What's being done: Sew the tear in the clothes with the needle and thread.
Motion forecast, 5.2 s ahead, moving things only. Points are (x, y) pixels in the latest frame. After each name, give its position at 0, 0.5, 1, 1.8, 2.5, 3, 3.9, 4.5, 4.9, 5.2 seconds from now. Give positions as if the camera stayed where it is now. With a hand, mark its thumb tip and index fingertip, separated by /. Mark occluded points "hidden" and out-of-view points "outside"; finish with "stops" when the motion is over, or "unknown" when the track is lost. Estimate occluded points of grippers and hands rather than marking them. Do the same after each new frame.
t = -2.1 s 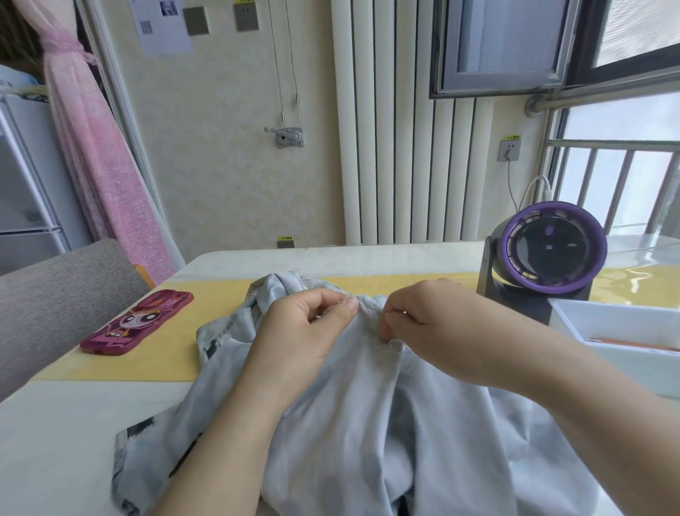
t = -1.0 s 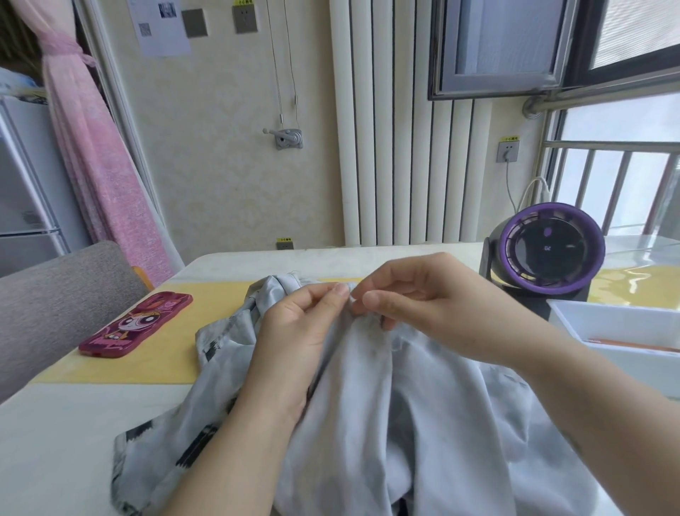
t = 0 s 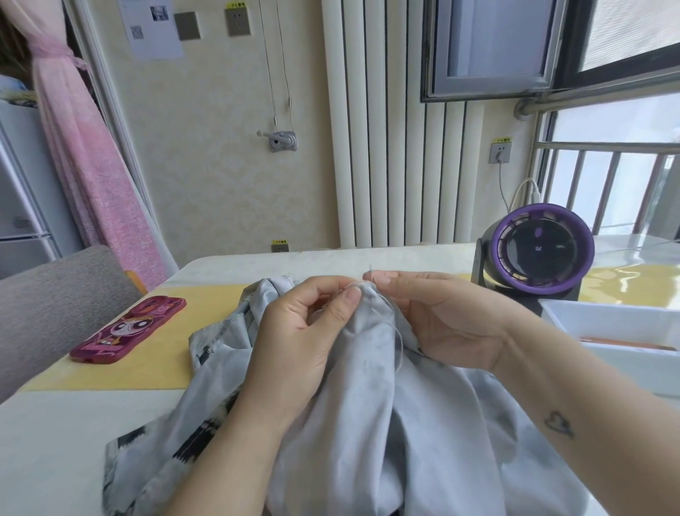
sewing needle with thread: (371, 275) (369, 277) (421, 245) (379, 273) (382, 291) (387, 292) (386, 301) (370, 288) (357, 278) (414, 215)
left hand: (358, 293)/(372, 291) (361, 291)/(375, 291) (363, 298)/(362, 297) (361, 300)/(371, 302) (375, 314)/(380, 318) (374, 309)/(380, 317) (370, 313)/(381, 318) (352, 289)/(365, 293) (363, 296)/(368, 307) (329, 309)/(328, 330)
right hand: (368, 282)/(341, 296) (366, 290)/(344, 299) (411, 246)/(409, 252) (368, 301)/(385, 301) (388, 322)/(398, 317) (393, 300)/(388, 307) (397, 303)/(381, 312) (367, 276)/(355, 272) (361, 276)/(360, 286) (398, 226)/(423, 228)

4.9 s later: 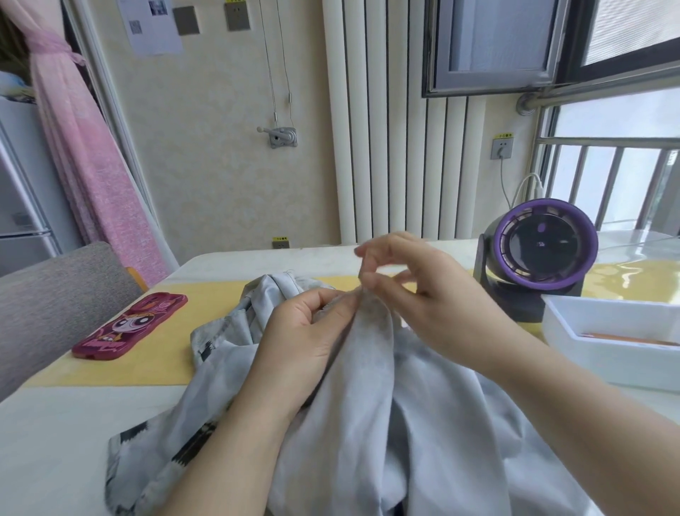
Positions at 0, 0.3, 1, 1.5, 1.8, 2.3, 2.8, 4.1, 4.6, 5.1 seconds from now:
sewing needle with thread: (360, 273) (418, 210) (373, 266) (386, 241) (390, 276) (389, 287) (369, 310) (355, 295) (345, 263) (433, 229)
left hand: (366, 291)/(371, 302) (331, 305)/(331, 325) (352, 288)/(355, 302) (344, 290)/(351, 302) (356, 295)/(364, 300) (344, 293)/(350, 302) (346, 292)/(352, 301) (333, 281)/(340, 284) (356, 282)/(363, 285) (369, 290)/(371, 296)
right hand: (364, 272)/(364, 282) (402, 221)/(427, 223) (350, 284)/(357, 307) (372, 245)/(365, 276) (367, 300)/(379, 323) (389, 264)/(371, 292) (380, 300)/(385, 330) (359, 296)/(362, 300) (348, 287)/(371, 273) (424, 228)/(420, 235)

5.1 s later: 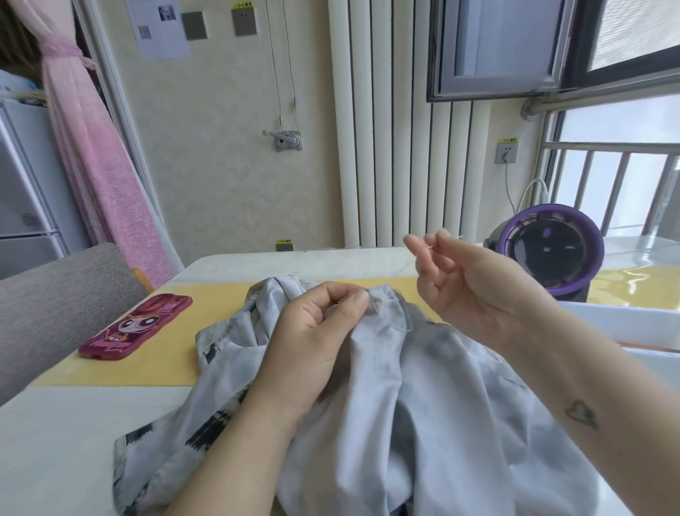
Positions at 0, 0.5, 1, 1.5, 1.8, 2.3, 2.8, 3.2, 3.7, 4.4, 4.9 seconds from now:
sewing needle with thread: (439, 234) (396, 249) (371, 267) (386, 300) (386, 300) (384, 300) (385, 303) (363, 289) (419, 207) (380, 279) (380, 271)
left hand: (374, 294)/(376, 300) (368, 299)/(377, 304) (376, 318)/(380, 317) (371, 314)/(377, 320) (369, 313)/(375, 319) (372, 314)/(377, 320) (376, 319)/(382, 322) (366, 306)/(379, 307) (343, 310)/(347, 316) (362, 300)/(363, 308) (357, 302)/(358, 307)
right hand: (429, 232)/(425, 240) (392, 258)/(400, 276) (378, 274)/(376, 296) (399, 289)/(371, 297) (403, 292)/(376, 304) (403, 291)/(377, 302) (402, 295)/(375, 306) (378, 292)/(346, 276) (396, 221)/(404, 232) (372, 277)/(380, 288) (382, 284)/(385, 295)

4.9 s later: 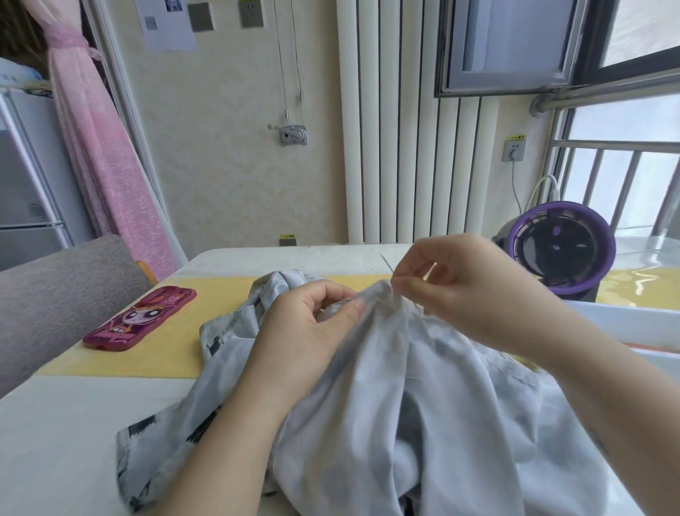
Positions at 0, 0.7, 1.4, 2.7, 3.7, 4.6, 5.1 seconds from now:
sewing needle with thread: (388, 266) (376, 307) (371, 295) (383, 262) (438, 211) (385, 291) (398, 299)
left hand: (364, 297)/(365, 302) (363, 298)/(363, 299) (373, 297)/(377, 299) (396, 301)/(401, 302) (385, 305)/(394, 305) (375, 306)/(376, 305) (371, 302)/(372, 304)
right hand: (389, 279)/(393, 290) (386, 310)/(389, 327) (379, 302)/(381, 318) (380, 296)/(391, 299) (432, 215)/(434, 229) (399, 286)/(398, 298) (404, 294)/(396, 304)

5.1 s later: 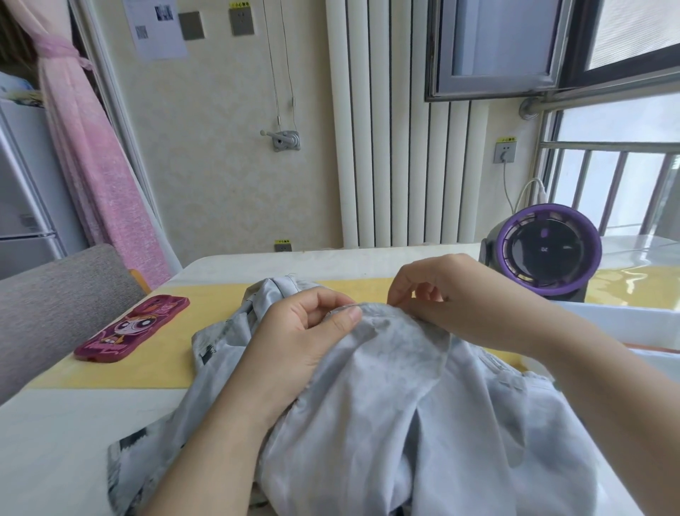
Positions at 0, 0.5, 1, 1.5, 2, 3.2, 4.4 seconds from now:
sewing needle with thread: (388, 304) (385, 304) (405, 258) (433, 195) (397, 283) (371, 320) (343, 276)
left hand: (361, 309)/(362, 311) (361, 312)/(365, 311) (361, 304)/(369, 303) (335, 314)/(334, 317) (363, 303)/(362, 305) (354, 304)/(359, 298) (351, 291)/(356, 294)
right hand: (394, 299)/(386, 310) (392, 300)/(383, 312) (363, 312)/(353, 304) (426, 201)/(429, 205) (382, 260)/(388, 269) (380, 324)/(379, 338) (358, 312)/(356, 312)

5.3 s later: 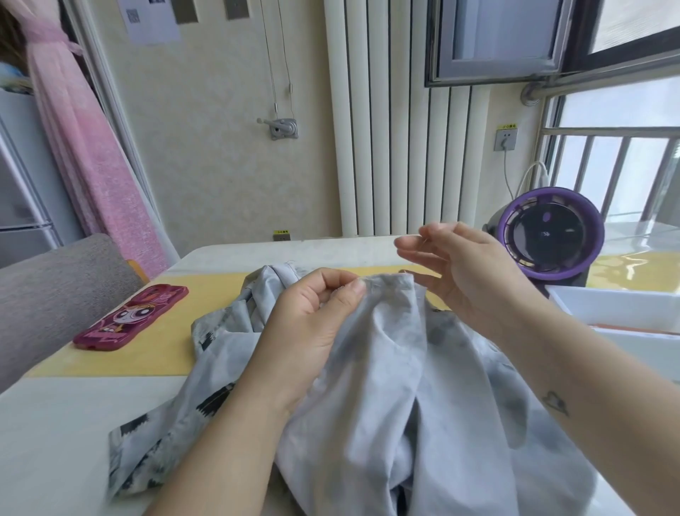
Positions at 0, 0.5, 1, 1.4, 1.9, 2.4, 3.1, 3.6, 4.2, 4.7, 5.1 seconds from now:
sewing needle with thread: (430, 225) (414, 220) (365, 266) (382, 285) (381, 287) (377, 282) hidden hidden (379, 226) (365, 282) (376, 284)
left hand: (364, 284)/(368, 287) (366, 284)/(372, 287) (362, 289)/(365, 287) (355, 288)/(358, 287) (357, 289)/(360, 287) (352, 290)/(360, 285) (349, 284)/(361, 280) (354, 287)/(362, 284) (328, 296)/(330, 300) (347, 281)/(351, 278) (351, 292)/(352, 292)
right hand: (426, 226)/(420, 233) (402, 215)/(399, 235) (379, 268)/(383, 279) (391, 274)/(373, 283) (392, 279)/(371, 289) (392, 280)/(371, 288) (355, 289)/(346, 287) (353, 285)/(351, 292) (376, 240)/(375, 245) (365, 302)/(373, 309) (384, 292)/(384, 303)

